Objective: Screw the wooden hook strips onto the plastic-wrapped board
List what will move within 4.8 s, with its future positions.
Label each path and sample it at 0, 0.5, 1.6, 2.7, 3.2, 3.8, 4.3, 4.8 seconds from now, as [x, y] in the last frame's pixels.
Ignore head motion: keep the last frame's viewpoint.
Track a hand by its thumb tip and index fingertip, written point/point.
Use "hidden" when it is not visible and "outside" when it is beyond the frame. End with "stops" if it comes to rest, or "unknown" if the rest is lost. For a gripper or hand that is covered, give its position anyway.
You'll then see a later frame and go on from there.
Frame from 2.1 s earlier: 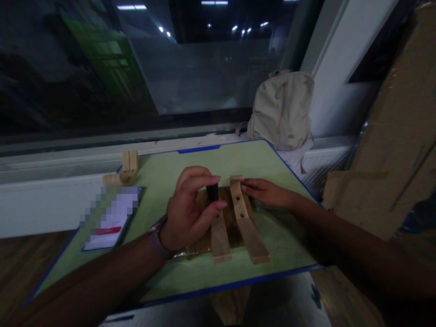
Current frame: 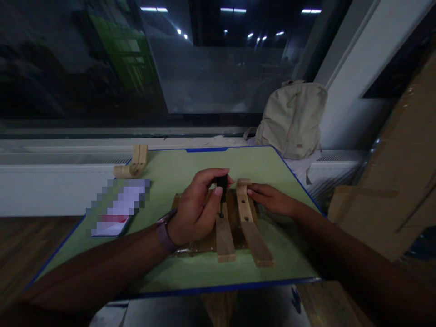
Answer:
left hand: [220, 192]/[225, 171] [219, 190]/[225, 166] [226, 197]/[230, 175] [231, 198]/[230, 179] [226, 193]/[231, 175] [218, 190]/[224, 169] [223, 195]/[231, 171] [227, 198]/[235, 175]

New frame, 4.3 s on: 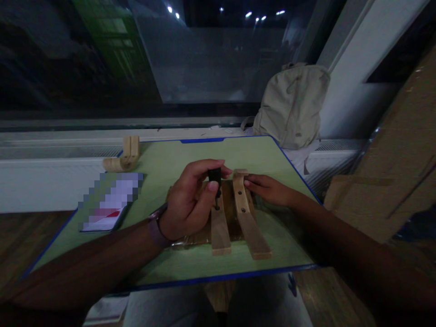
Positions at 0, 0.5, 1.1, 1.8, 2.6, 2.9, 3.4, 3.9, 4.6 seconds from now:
left hand: [217, 187]/[226, 160] [222, 189]/[230, 165] [227, 190]/[234, 164] [212, 178]/[220, 151] [224, 187]/[228, 157] [223, 190]/[227, 164] [218, 186]/[225, 162] [226, 193]/[228, 165] [217, 185]/[218, 166]

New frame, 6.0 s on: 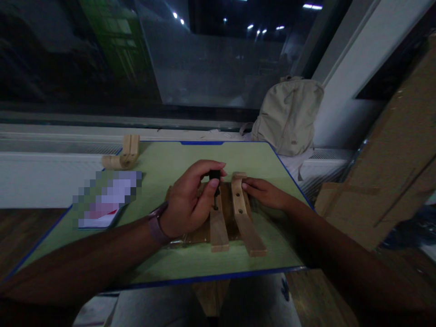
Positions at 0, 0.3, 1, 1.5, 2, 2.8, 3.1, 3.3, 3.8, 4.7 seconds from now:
left hand: [217, 184]/[223, 164] [224, 188]/[227, 169] [218, 186]/[220, 166] [229, 194]/[232, 174] [228, 192]/[228, 171] [214, 182]/[224, 155] [222, 184]/[226, 155] [216, 183]/[229, 159] [218, 182]/[224, 154] [214, 182]/[219, 156]

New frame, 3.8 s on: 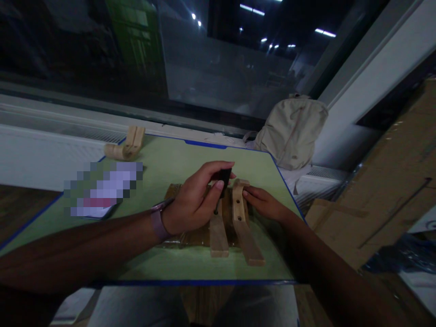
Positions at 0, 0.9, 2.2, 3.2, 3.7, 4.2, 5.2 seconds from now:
left hand: [223, 187]/[234, 161] [220, 187]/[229, 162] [221, 186]/[230, 159] [225, 191]/[236, 172] [225, 190]/[231, 167] [227, 189]/[231, 169] [230, 201]/[233, 179]

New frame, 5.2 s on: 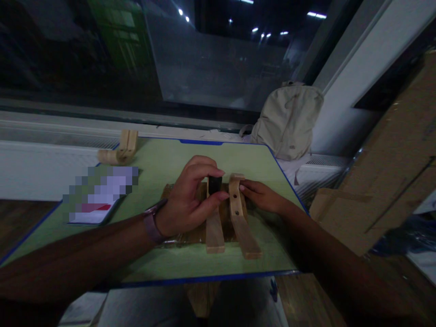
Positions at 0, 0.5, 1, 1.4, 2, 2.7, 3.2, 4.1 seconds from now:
left hand: [224, 197]/[223, 174] [224, 193]/[225, 172] [224, 192]/[229, 170] [223, 196]/[228, 172] [223, 189]/[230, 168] [224, 190]/[232, 171] [224, 190]/[236, 168] [223, 189]/[234, 166]

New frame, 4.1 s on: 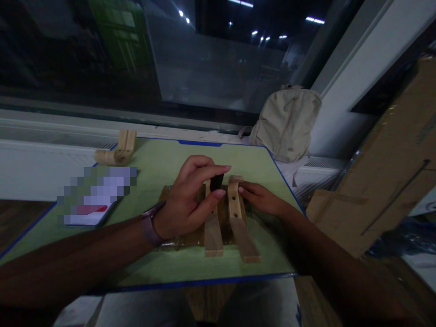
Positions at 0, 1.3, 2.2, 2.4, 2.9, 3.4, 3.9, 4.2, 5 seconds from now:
left hand: [222, 192]/[233, 169] [213, 190]/[219, 166] [214, 186]/[223, 161] [221, 194]/[229, 172] [220, 190]/[230, 165] [217, 188]/[227, 163] [215, 188]/[226, 159] [225, 194]/[234, 170] [222, 193]/[229, 172]

